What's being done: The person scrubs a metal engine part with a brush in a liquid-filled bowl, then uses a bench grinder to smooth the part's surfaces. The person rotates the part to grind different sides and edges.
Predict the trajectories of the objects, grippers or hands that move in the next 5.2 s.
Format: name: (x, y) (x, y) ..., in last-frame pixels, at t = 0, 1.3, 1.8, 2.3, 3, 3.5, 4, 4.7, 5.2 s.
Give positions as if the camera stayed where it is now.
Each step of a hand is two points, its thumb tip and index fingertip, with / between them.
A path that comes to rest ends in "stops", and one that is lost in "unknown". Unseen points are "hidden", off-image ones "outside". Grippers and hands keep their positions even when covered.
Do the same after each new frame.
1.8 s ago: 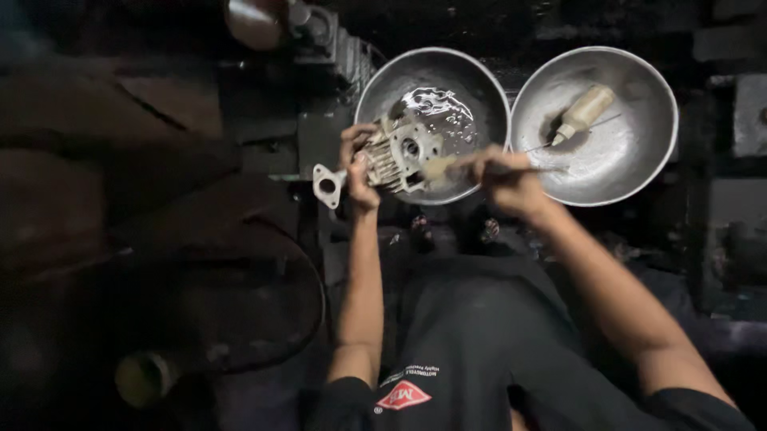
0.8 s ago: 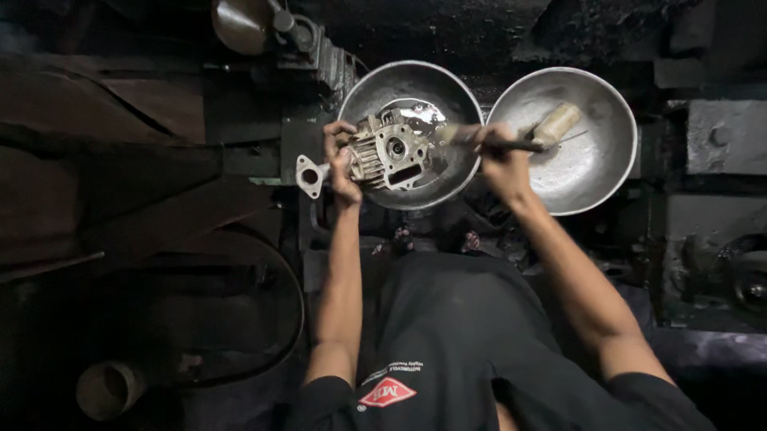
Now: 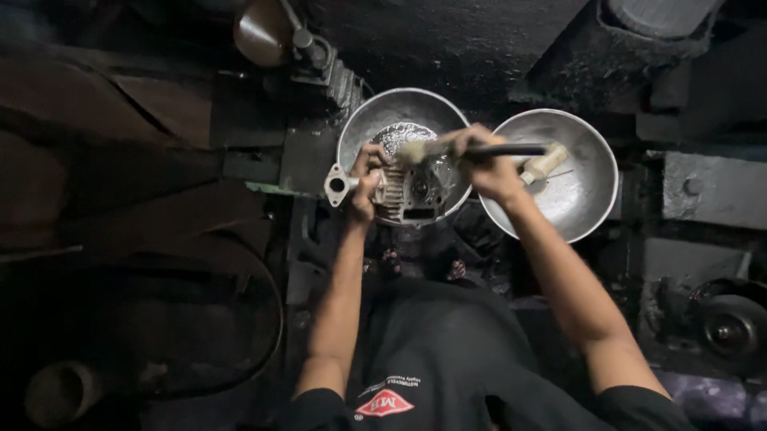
finned metal cylinder head: (404, 189) (387, 152) (385, 138) (386, 147) (394, 160) (396, 168) (389, 169) (378, 172) (363, 173)
long-handled cleaning brush: (471, 150) (457, 132) (477, 166) (447, 169) (448, 105) (502, 92) (458, 142) (500, 107) (459, 118)
left hand: (375, 175)/(383, 155) (338, 144)/(351, 133) (327, 156)/(333, 138) (356, 144)/(356, 124) (373, 174)/(368, 134) (357, 181)/(352, 133) (331, 184)/(334, 131) (325, 174)/(355, 144) (326, 189)/(360, 162)
right hand: (456, 151)/(461, 149) (446, 132)/(440, 129) (460, 164)/(464, 162) (439, 173)/(446, 166) (436, 126)/(441, 113) (480, 110)/(486, 97) (444, 159)/(448, 144) (478, 114)/(490, 110) (451, 131)/(449, 120)

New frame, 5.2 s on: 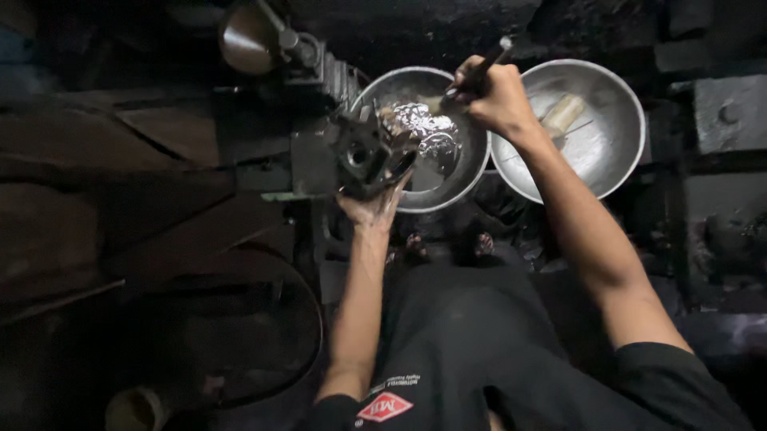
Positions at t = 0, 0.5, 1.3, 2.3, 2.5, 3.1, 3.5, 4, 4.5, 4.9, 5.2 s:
finned metal cylinder head: (373, 152) (374, 162) (377, 168) (362, 167) (359, 158) (357, 176) (367, 193) (361, 178) stops
long-handled cleaning brush: (469, 79) (465, 95) (486, 83) (492, 89) (462, 102) (449, 108) (468, 91) (455, 134) (511, 97) (492, 92) (505, 86)
left hand: (336, 174)/(368, 141) (323, 176)/(348, 146) (328, 176)/(354, 154) (315, 178)/(339, 149) (323, 162)/(339, 140) (330, 180)/(343, 176) (317, 181)/(336, 162) (300, 193)/(318, 158) (318, 181)/(342, 159) (321, 186)/(338, 162) (306, 193)/(328, 161)
right hand: (462, 95)/(458, 83) (457, 118)/(456, 106) (465, 98)/(470, 85) (465, 105)/(470, 92) (454, 108)/(462, 96) (446, 123)/(446, 107) (450, 106)/(456, 93) (452, 129)/(458, 120) (473, 118)/(489, 110) (465, 121)/(471, 104) (475, 113)/(485, 93)

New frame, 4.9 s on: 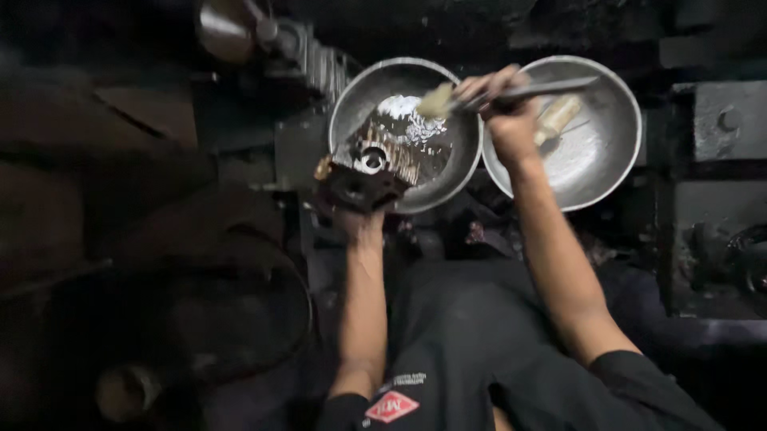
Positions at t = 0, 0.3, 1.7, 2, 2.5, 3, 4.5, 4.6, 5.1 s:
finned metal cylinder head: (370, 168) (372, 171) (407, 189) (484, 252) (534, 315) (551, 312) (622, 371) (612, 356) (562, 309)
long-handled cleaning brush: (507, 95) (522, 89) (484, 195) (399, 124) stops
left hand: (328, 183)/(345, 159) (312, 190)/(335, 158) (354, 187)/(382, 166) (443, 211)/(475, 214) (537, 277)/(536, 288) (565, 310)/(557, 284) (588, 360)/(621, 320) (572, 352)/(607, 313) (579, 301)/(567, 276)
right hand: (477, 121)/(484, 105) (488, 113)/(500, 94) (481, 212)/(481, 184) (523, 298)/(526, 235) (553, 353)/(539, 320) (567, 332)/(543, 305) (652, 408)/(643, 363) (639, 395)/(626, 351) (579, 336)/(564, 308)

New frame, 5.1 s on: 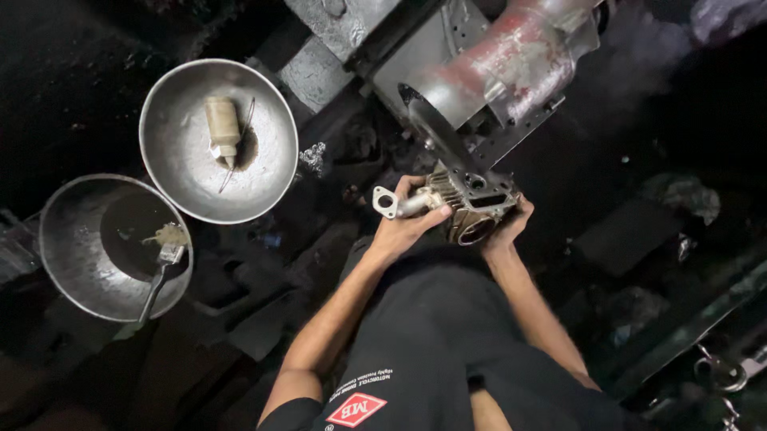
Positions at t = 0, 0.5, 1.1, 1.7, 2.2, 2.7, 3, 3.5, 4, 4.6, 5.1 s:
finned metal cylinder head: (467, 202) (451, 196) (463, 195) (457, 193) (535, 233) (505, 197) (503, 198) (508, 198) (511, 208) (507, 205) (513, 203)
left hand: (448, 207)/(431, 182) (432, 208)/(413, 181) (444, 195)/(428, 173) (436, 200)/(421, 175) (467, 247)/(473, 207) (451, 179)/(450, 158) (456, 180)/(455, 158) (458, 182)/(459, 161) (461, 184)/(464, 171) (463, 178)/(467, 160) (466, 172)/(468, 161)
right hand: (523, 193)/(491, 177) (509, 185)/(474, 182) (519, 180)/(488, 173) (513, 183)/(481, 175) (586, 268)/(582, 210) (508, 215)/(553, 184) (502, 219)/(554, 190) (492, 228)/(551, 200) (497, 225)/(554, 209) (479, 219)/(540, 210) (510, 202)/(551, 202)

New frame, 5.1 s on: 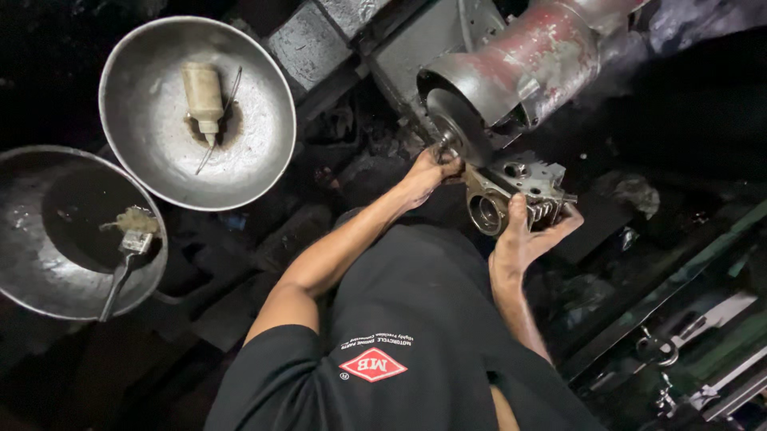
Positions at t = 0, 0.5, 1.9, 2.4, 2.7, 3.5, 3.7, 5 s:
finned metal cylinder head: (511, 195) (512, 193) (490, 181) (487, 182) (495, 188) (501, 188) (513, 190) (510, 189)
left hand: (460, 161)/(462, 150) (460, 161)/(462, 149) (420, 189)/(417, 174) (423, 186)/(414, 174) (433, 196)/(426, 183) (424, 157)/(424, 141) (425, 174)/(431, 155) (420, 181)/(436, 155)
right hand: (516, 195)/(555, 197) (516, 194)/(561, 194) (538, 159)/(510, 151) (528, 155)/(506, 151) (542, 163)/(516, 155) (552, 190)/(531, 173) (561, 199)/(544, 172) (557, 207)/(542, 179)

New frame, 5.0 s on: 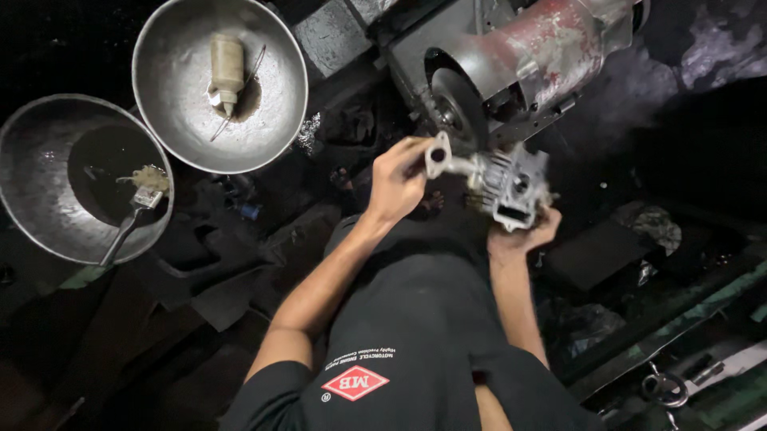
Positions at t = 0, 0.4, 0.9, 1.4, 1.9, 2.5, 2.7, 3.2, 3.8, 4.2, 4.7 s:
finned metal cylinder head: (509, 187) (507, 189) (498, 185) (499, 176) (470, 204) (477, 196) (474, 194) (498, 194) (490, 178) (495, 180) (464, 193)
left hand: (422, 165)/(438, 139) (433, 203)/(438, 162) (422, 171)/(432, 180) (422, 172)/(430, 182) (403, 198)/(408, 206) (423, 149)/(423, 141) (418, 146)/(419, 141) (424, 160)/(428, 148) (424, 139)/(434, 139) (431, 133)/(440, 138) (392, 154)/(400, 156)
right hand: (557, 215)/(544, 187) (542, 181)/(538, 163) (531, 169)/(520, 154) (528, 150)/(520, 144) (502, 186)/(497, 168) (509, 193)/(504, 180) (505, 194)/(501, 182) (532, 212)/(546, 197) (499, 173)/(526, 164) (505, 173)/(529, 168) (496, 192)/(504, 185)

